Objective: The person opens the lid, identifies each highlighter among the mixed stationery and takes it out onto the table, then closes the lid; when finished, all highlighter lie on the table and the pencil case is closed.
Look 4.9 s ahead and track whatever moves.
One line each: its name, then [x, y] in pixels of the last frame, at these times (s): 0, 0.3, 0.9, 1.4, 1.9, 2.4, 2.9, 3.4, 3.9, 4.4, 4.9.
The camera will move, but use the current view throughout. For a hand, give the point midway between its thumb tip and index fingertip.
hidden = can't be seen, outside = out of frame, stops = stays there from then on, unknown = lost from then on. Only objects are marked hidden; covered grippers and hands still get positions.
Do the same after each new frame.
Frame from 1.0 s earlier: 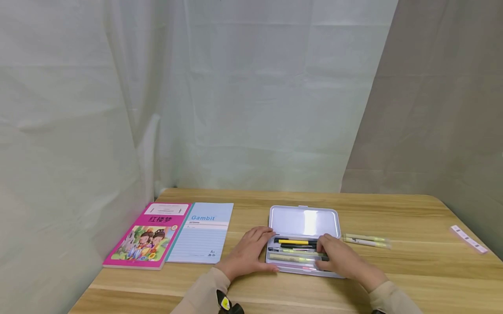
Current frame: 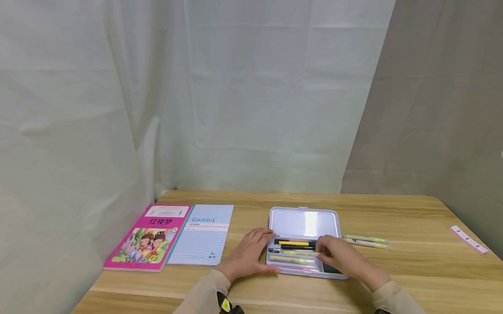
yellow highlighter: [302, 253] [302, 252] [310, 248] [324, 240] [339, 232] [352, 227] [361, 225] [363, 231] stops
right hand: [309, 257] [310, 256] [319, 249] [333, 242] [349, 235] [360, 232] [370, 230] [373, 235] stops

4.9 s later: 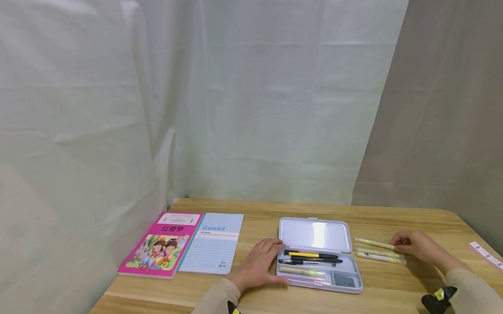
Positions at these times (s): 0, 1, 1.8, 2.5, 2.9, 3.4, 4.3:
right hand: [386, 248] [394, 237] [385, 231] [359, 251] [341, 264] [322, 279] [316, 290]

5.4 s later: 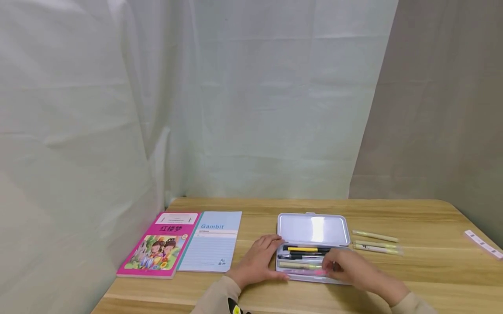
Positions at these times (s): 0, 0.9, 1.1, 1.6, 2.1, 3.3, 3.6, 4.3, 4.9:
pink highlighter: [307, 272] [321, 268] [323, 267] [336, 264] [349, 262] [375, 255] [379, 255] stops
right hand: [318, 274] [329, 266] [334, 265] [350, 264] [363, 261] [390, 257] [394, 257] [395, 259] [394, 262]

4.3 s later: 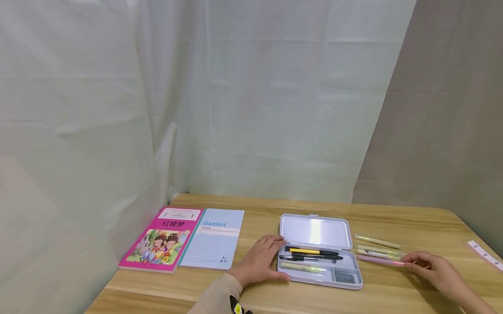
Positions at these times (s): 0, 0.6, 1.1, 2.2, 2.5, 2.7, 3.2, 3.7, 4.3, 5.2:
right hand: [397, 265] [396, 268] [396, 269] [399, 262] [392, 254] [386, 250] [368, 248] [343, 256] [322, 268] [311, 275]

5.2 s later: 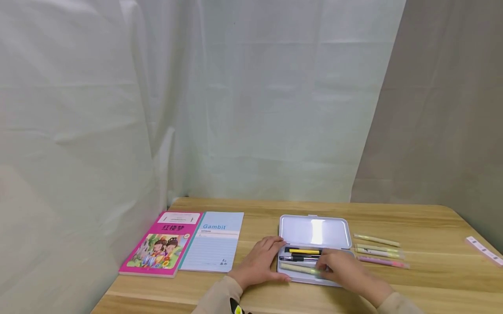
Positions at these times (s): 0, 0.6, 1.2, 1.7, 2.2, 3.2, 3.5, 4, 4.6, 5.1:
yellow highlighter: [303, 270] [303, 272] [305, 272] [308, 269] [316, 259] [347, 256] [361, 258] [378, 263] [384, 266] [384, 266]
right hand: [311, 275] [311, 276] [312, 272] [316, 269] [326, 261] [362, 261] [375, 264] [392, 270] [400, 273] [398, 273]

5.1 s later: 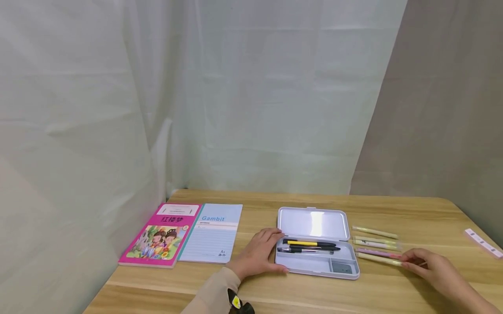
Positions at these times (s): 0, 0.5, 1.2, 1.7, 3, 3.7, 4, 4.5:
yellow highlighter: [380, 259] [383, 259] [387, 261] [394, 262] [414, 265] stops
left hand: [279, 252] [279, 252] [279, 252] [279, 252] [266, 221] [271, 223] [271, 226] [271, 227]
right hand: [395, 266] [395, 267] [395, 267] [396, 261] [342, 235] stops

